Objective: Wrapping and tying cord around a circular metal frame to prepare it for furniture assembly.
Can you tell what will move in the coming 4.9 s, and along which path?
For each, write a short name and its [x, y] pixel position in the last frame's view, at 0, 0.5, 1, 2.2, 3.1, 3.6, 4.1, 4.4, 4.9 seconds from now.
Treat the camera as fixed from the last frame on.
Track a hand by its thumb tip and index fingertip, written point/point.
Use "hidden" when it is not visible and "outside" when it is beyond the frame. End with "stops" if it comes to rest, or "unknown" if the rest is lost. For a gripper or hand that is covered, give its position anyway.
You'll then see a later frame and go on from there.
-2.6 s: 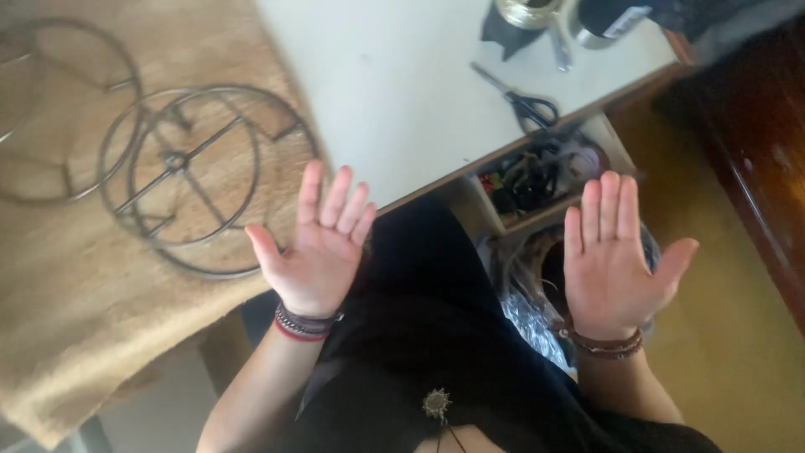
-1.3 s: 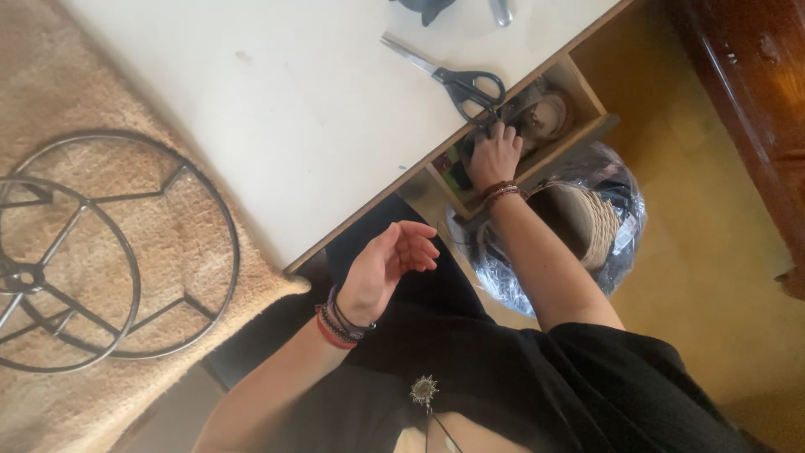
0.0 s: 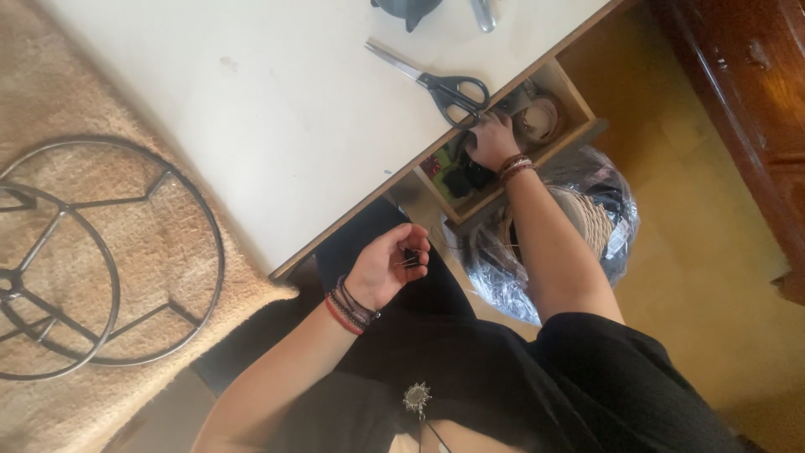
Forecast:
large black binder clip: hidden hidden hidden hidden hidden hidden [291, 132] [254, 108] [254, 108]
large black binder clip: [410, 258] [431, 248] [408, 269] [440, 282] [423, 273] [383, 223] [309, 134] [301, 132] [301, 132]
large black binder clip: hidden hidden hidden hidden [494, 151] [445, 141] [373, 126] stops
left hand: [408, 227]/[424, 234] [428, 217]/[450, 227] [417, 236]/[423, 254] [454, 244]/[467, 260] [427, 237]/[446, 264] [363, 201]/[393, 198] [239, 145]/[262, 115] [216, 158]/[243, 121] [250, 229]/[279, 224]
right hand: [467, 145]/[469, 131] [471, 260]/[452, 262] [501, 114]/[505, 111] [469, 253]/[463, 245] [506, 154]/[504, 152] [467, 182]/[464, 183] [432, 148]/[421, 131] [489, 183]/[488, 175] [460, 161]/[455, 162]

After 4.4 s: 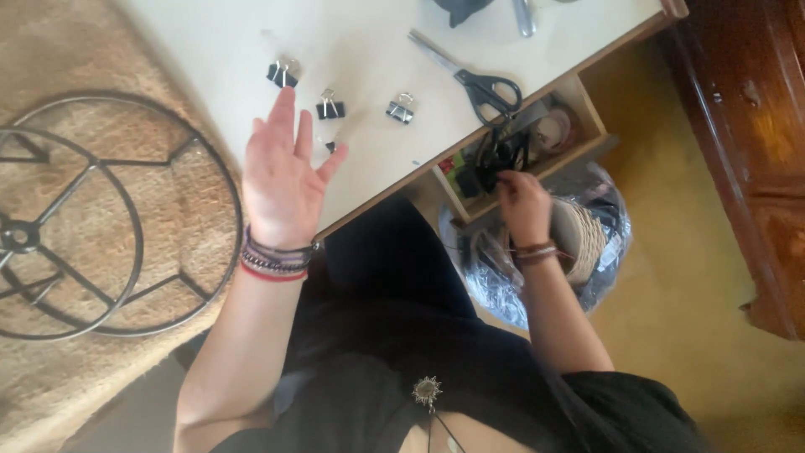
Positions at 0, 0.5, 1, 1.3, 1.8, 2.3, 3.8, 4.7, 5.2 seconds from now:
wooden drawer: [523, 148] [523, 148] [523, 148] [523, 148] [526, 148] [513, 131] [437, 211] stops
small black binder clip: hidden hidden hidden [412, 162] [358, 118] stops
beige cord: hidden hidden hidden hidden hidden [586, 254] [364, 332] [183, 352] [232, 348]
left hand: [253, 123]/[279, 90] [283, 198]/[312, 196] [310, 209]/[343, 214] [345, 210]/[377, 223] [423, 242]/[454, 257] [466, 259]/[486, 218] [287, 382]/[312, 376] [146, 390]/[155, 384] [231, 364]/[229, 346]
right hand: [501, 182]/[501, 174] [470, 160]/[464, 161] [471, 175]/[475, 173] [428, 165]/[428, 158] [577, 216]/[533, 193] [542, 187]/[508, 159] [417, 297]/[404, 290] [233, 308]/[233, 303] [221, 352]/[223, 345]

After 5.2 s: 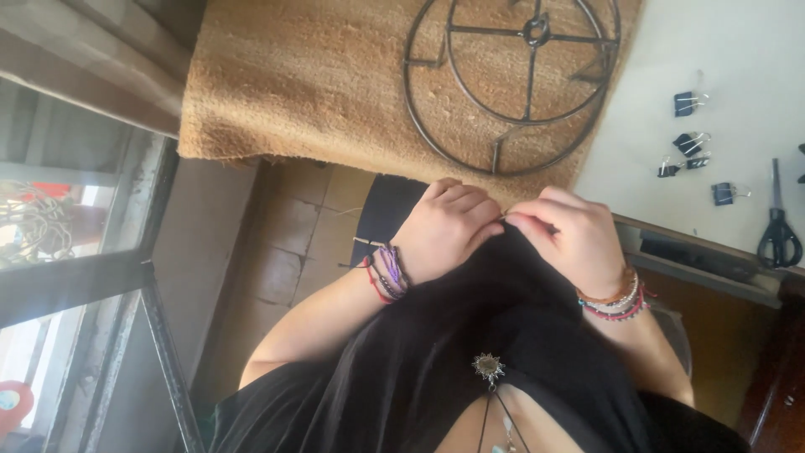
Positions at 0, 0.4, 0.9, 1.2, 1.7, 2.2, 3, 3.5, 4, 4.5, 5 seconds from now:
black-handled scissors: [777, 223] [777, 223] [777, 223] [777, 223] [777, 223] [777, 223] [765, 239] [633, 264] [611, 250] [661, 188] [647, 168]
beige cord: [502, 219] [503, 217] [530, 234] [505, 190] [518, 190] [604, 239] [643, 202] [613, 208] [591, 226] [595, 212] [606, 235]
left hand: [504, 227]/[496, 215] [478, 217]/[464, 219] [542, 252]/[526, 236] [347, 173]/[339, 188] [352, 172]/[353, 182] [596, 240]/[581, 236] [607, 199]/[604, 222] [579, 208]/[584, 229] [583, 232]/[574, 259] [567, 217]/[558, 241] [587, 233]/[572, 253]
right hand: [514, 214]/[512, 211] [538, 225]/[537, 220] [537, 239]/[534, 237] [656, 228]/[654, 225] [669, 222]/[669, 220] [636, 240]/[627, 233] [744, 268]/[768, 250] [613, 305]/[597, 269] [591, 288]/[581, 270] [626, 210]/[644, 194] [620, 197]/[625, 174]

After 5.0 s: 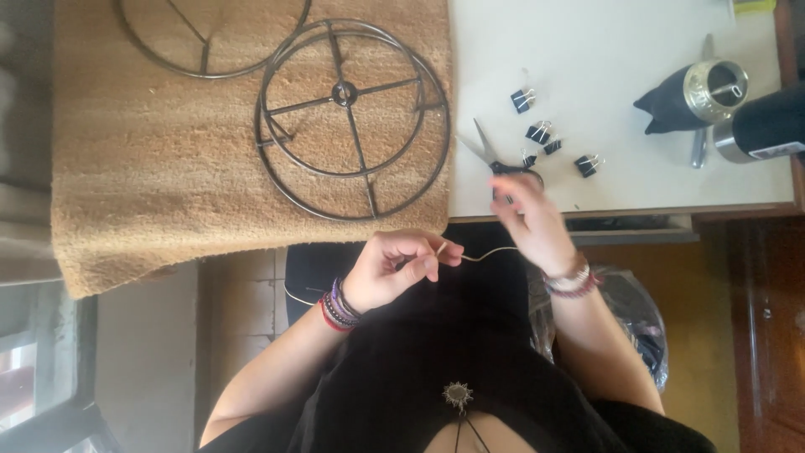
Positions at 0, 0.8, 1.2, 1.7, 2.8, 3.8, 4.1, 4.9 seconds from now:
beige cord: [459, 254] [445, 244] [420, 254] [448, 269] [402, 275] [449, 269] [415, 269] [437, 221]
left hand: [437, 260]/[434, 282] [446, 234]/[446, 233] [334, 228]/[320, 223] [416, 283]/[423, 272] [339, 269]/[318, 223] [407, 274]/[399, 282] [342, 264]/[329, 255] [335, 241]/[336, 257]
right hand: [491, 203]/[487, 181] [453, 258]/[435, 275] [516, 269]/[506, 276] [492, 268]/[485, 270] [488, 279]/[486, 280] [498, 274]/[493, 273] [499, 278]/[492, 280] [548, 238]/[536, 229]

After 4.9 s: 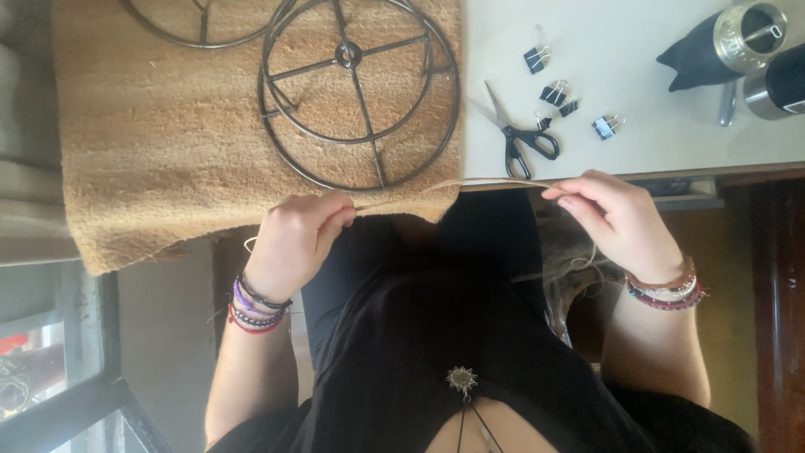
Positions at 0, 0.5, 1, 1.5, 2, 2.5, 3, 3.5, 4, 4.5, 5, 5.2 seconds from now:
black-handled scissors: [513, 135] [513, 135] [513, 135] [513, 135] [513, 135] [518, 160] [532, 239] [514, 211] [515, 136] [494, 132] stops
silver table knife: [728, 101] [728, 101] [728, 101] [728, 101] [728, 101] [728, 101] [728, 101] [728, 101] [728, 101] [728, 101] [728, 104] [699, 163]
beige cord: [447, 187] [434, 253] [359, 276] [439, 222] [452, 208] [428, 194] [424, 171] [454, 207] [448, 187] [508, 179] [560, 170] [549, 162]
left hand: [343, 209]/[345, 225] [394, 255]/[389, 255] [478, 275]/[452, 247] [364, 245]/[362, 238] [432, 227]/[425, 231] [397, 209]/[395, 222] [397, 194]/[402, 207] [427, 221]/[426, 223] [423, 211]/[423, 221] [471, 192]/[470, 208] [522, 174]/[517, 195] [511, 170]/[504, 194]
right hand: [563, 202]/[550, 194] [483, 256]/[477, 257] [464, 255]/[462, 259] [520, 218]/[514, 223] [518, 169]/[522, 151] [524, 196]/[538, 154] [564, 263]/[511, 256] [500, 235]/[488, 224] [508, 172]/[530, 138] [666, 140]/[695, 115] [704, 145]/[713, 133] [703, 204]/[709, 210]

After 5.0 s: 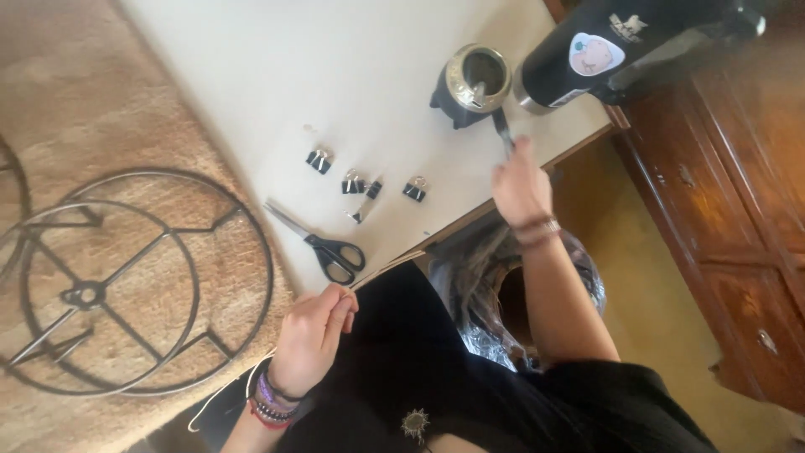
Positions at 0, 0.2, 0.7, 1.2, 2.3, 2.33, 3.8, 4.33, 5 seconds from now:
silver table knife: [503, 128] [498, 203] [288, 319] [157, 359] [173, 324] [166, 325] [273, 289] [276, 281] [179, 285]
beige cord: [380, 271] [360, 279] [301, 370] [274, 347] [275, 343] [276, 343] [234, 377] [16, 397] [46, 362]
left hand: [344, 297]/[352, 316] [326, 309]/[333, 331] [235, 420]/[261, 410] [256, 358]/[257, 363] [257, 355]/[256, 362] [256, 355]/[255, 363] [214, 401]/[226, 395] [53, 407]/[82, 382] [73, 355]/[90, 334]
right hand: [505, 168]/[509, 149] [520, 237]/[532, 230] [365, 317]/[356, 300] [239, 328]/[219, 314] [253, 308]/[272, 298] [252, 310]/[269, 302] [358, 299]/[353, 282] [346, 296]/[339, 298] [248, 321]/[231, 313]

